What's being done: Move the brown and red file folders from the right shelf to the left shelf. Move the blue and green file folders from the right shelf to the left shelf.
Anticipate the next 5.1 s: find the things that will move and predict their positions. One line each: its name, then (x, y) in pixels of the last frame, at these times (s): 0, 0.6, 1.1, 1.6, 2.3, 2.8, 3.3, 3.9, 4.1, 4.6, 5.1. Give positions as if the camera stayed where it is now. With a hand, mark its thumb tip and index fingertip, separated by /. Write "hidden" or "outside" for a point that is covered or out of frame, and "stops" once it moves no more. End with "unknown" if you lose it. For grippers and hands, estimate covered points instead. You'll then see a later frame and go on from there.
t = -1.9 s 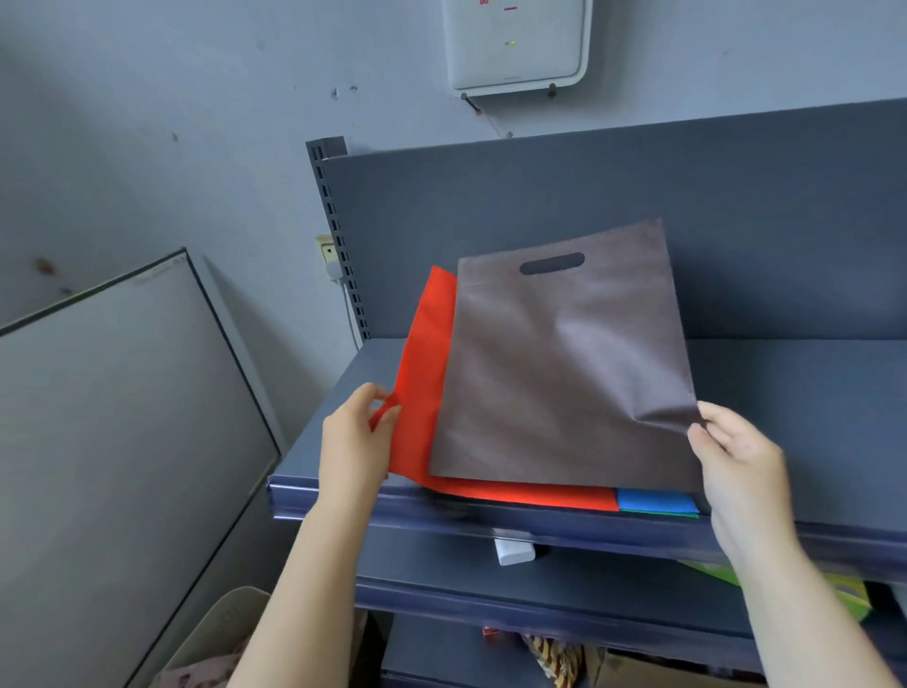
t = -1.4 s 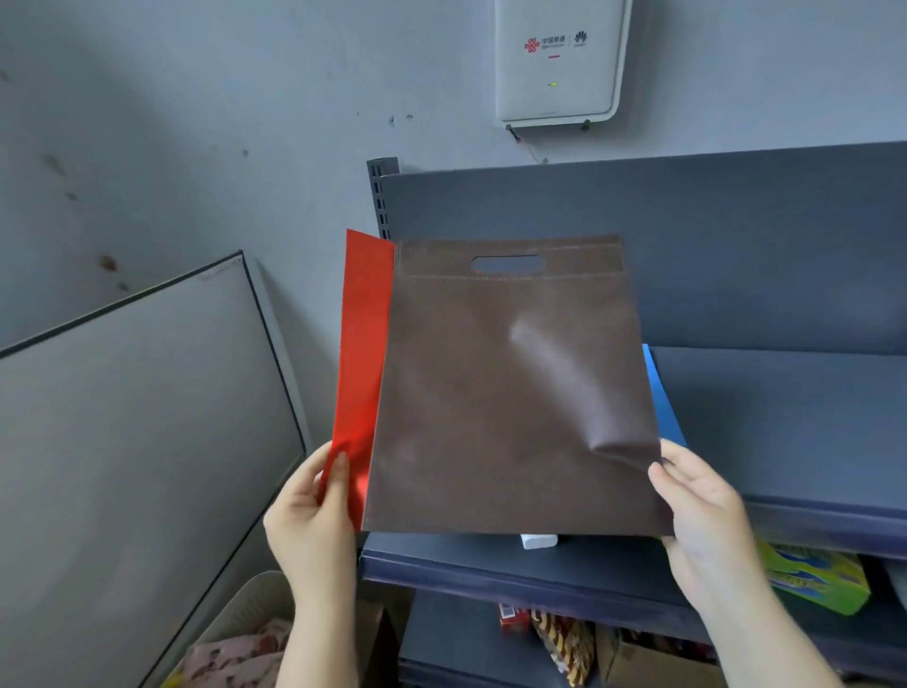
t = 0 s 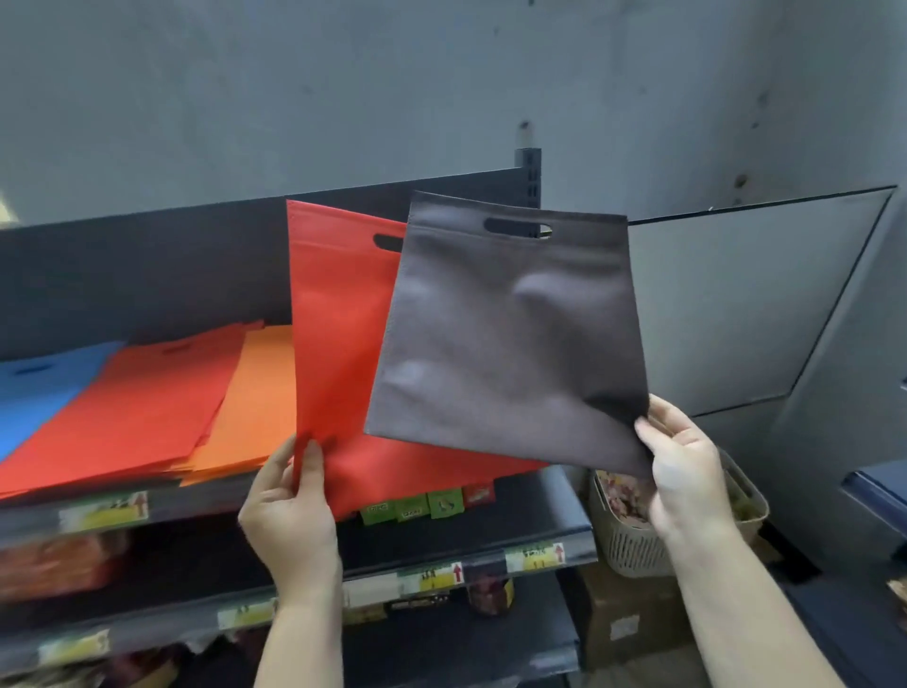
brown non-woven bag: (513, 338) (506, 363) (497, 362) stops
red non-woven bag: (354, 362) (327, 384) (204, 373) (70, 361) (137, 408) stops
left hand: (305, 439)/(302, 435) (230, 444)/(224, 432) (69, 463)/(50, 461) outside (114, 375)/(114, 357) (446, 289)/(445, 268) (878, 334)/(872, 304) outside outside outside outside
right hand: (632, 418)/(622, 393) (618, 355)/(611, 349) (363, 384)/(377, 375) (185, 364)/(210, 347) (255, 352)/(270, 340) (601, 308)/(610, 281) outside outside outside outside outside

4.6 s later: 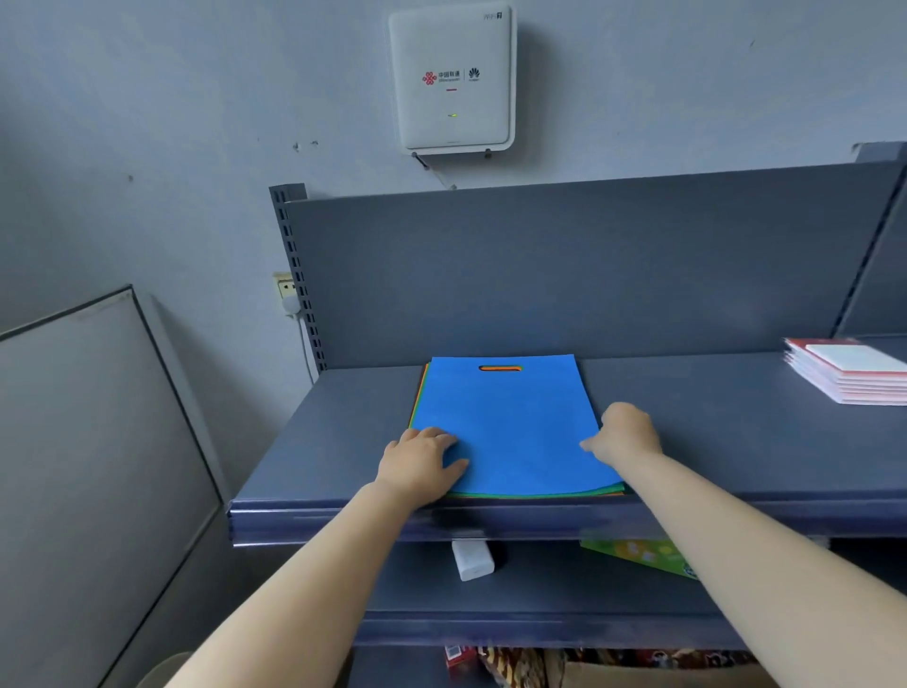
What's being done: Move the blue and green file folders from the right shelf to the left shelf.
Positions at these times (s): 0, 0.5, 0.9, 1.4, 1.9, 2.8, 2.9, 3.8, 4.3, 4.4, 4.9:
blue non-woven bag: (507, 423) (533, 410) (556, 400) (541, 386) (433, 444) hidden hidden hidden hidden hidden hidden
green non-woven bag: (539, 495) (539, 495) (435, 431) (407, 399) (184, 610) hidden hidden hidden hidden hidden hidden
left hand: (463, 455)/(454, 433) (438, 450)/(404, 442) (404, 449)/(389, 444) (357, 418)/(364, 414) outside unknown
right hand: (590, 442)/(612, 436) (629, 405)/(636, 417) (662, 402)/(646, 403) (659, 418)/(635, 399) (587, 479)/(564, 457) unknown

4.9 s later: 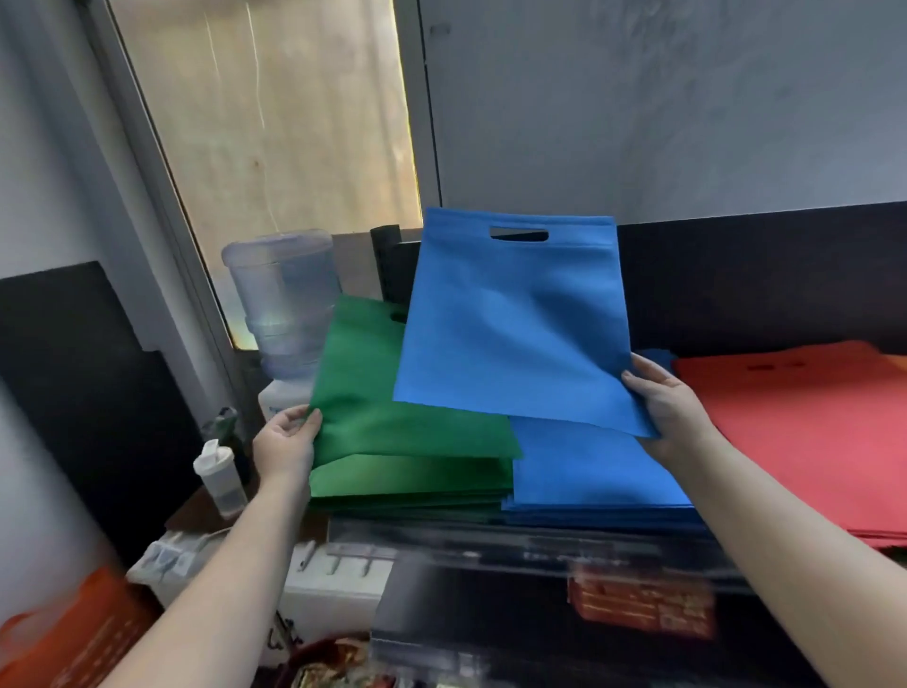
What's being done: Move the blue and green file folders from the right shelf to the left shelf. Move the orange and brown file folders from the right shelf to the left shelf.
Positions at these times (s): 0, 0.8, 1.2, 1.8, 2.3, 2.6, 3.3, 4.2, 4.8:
blue non-woven bag: (520, 323) (566, 358) (609, 424) (547, 417) stops
green non-woven bag: (376, 390) (391, 426) (391, 426) (391, 426) hidden hidden hidden hidden hidden
left hand: (317, 413)/(317, 410) (466, 384)/(464, 383) (534, 431)/(510, 425) (764, 373)/(733, 347) outside outside unknown
right hand: (617, 375)/(609, 351) (652, 383)/(651, 372) (717, 426)/(720, 418) outside outside outside unknown

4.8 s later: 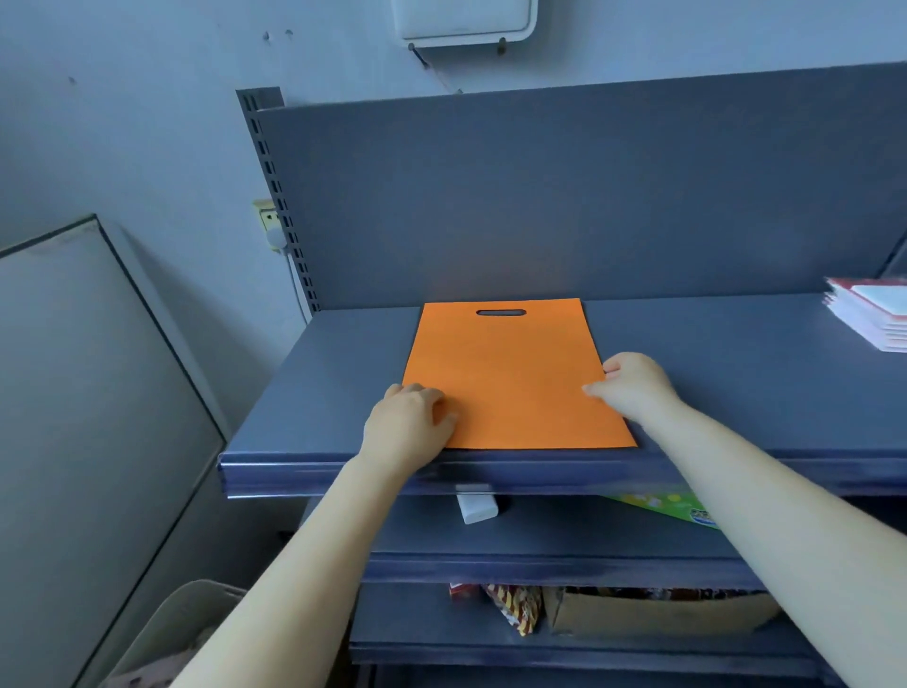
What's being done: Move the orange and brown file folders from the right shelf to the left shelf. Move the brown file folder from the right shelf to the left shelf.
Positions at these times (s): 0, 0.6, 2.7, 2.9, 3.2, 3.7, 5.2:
orange non-woven bag: (510, 373) (534, 373) hidden hidden hidden hidden hidden
left hand: (450, 403)/(440, 395) (435, 390)/(413, 386) unknown
right hand: (586, 385)/(601, 374) (617, 368)/(616, 366) unknown

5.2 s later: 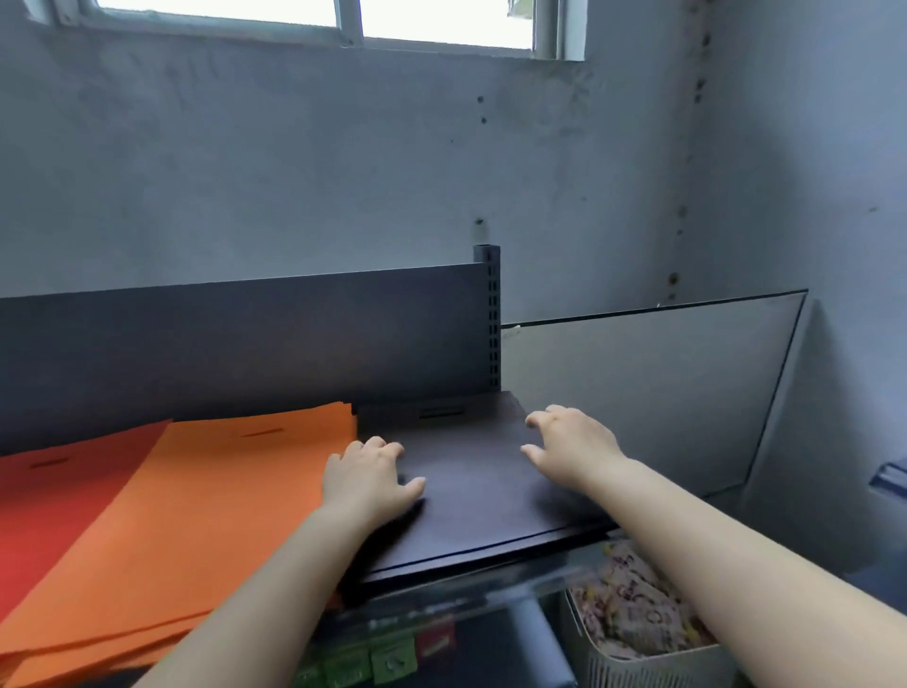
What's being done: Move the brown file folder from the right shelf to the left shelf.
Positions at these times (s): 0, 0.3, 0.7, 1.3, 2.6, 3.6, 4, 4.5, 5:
stack of dark brown bags: (475, 556) (475, 556) (475, 556) (467, 510) (499, 447) (467, 374) (457, 344) (469, 310) (458, 335)
left hand: (422, 470)/(404, 446) (412, 492)/(406, 481) (402, 488)/(404, 485) (401, 483)/(406, 481) (390, 479)/(386, 454) (406, 383)/(387, 363) (400, 342)/(368, 312) (385, 258)/(350, 225) (382, 279)/(369, 259)
right hand: (521, 437)/(527, 417) (547, 474)/(567, 471) (539, 480)/(561, 474) (532, 466)/(555, 460) (572, 453)/(556, 422) (533, 391)/(540, 353) (528, 355)/(533, 328) (533, 263)/(557, 232) (517, 283)/(521, 262)

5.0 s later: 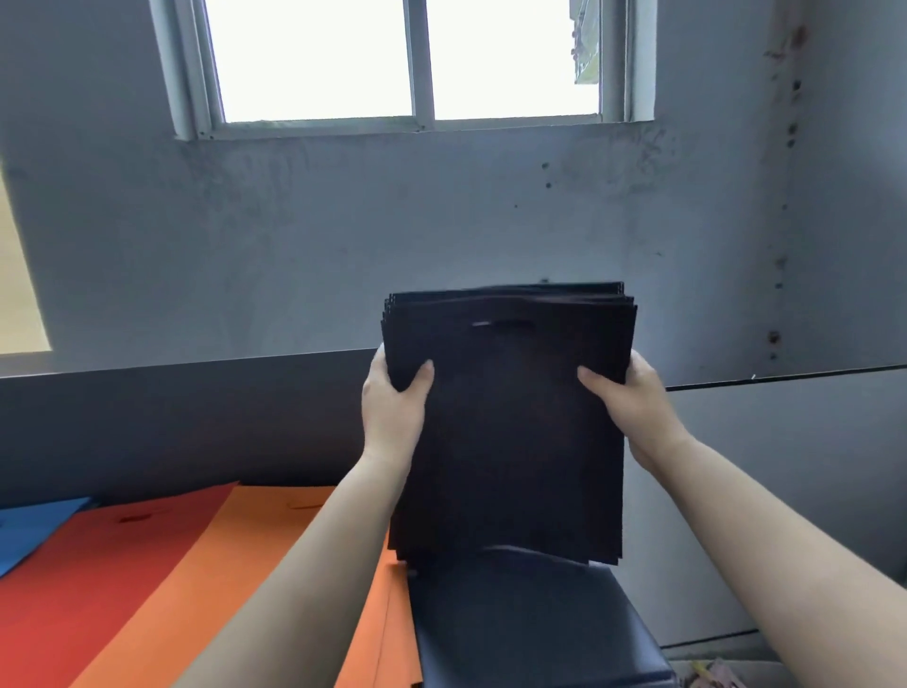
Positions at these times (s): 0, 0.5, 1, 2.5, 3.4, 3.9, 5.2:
stack of dark brown bags: (507, 426) (514, 452) (513, 455) (524, 391) (505, 433) (509, 443) (517, 449)
left hand: (430, 365)/(418, 344) (447, 363)/(422, 302) (444, 368)/(411, 340) (441, 403)/(442, 393) (431, 430)/(422, 407) (428, 375)/(408, 352) (436, 516)/(428, 482)
right hand: (574, 369)/(578, 348) (583, 366)/(608, 290) (578, 384)/(617, 333) (593, 398)/(602, 390) (577, 453)/(579, 421) (573, 372)/(597, 335) (592, 520)/(598, 487)

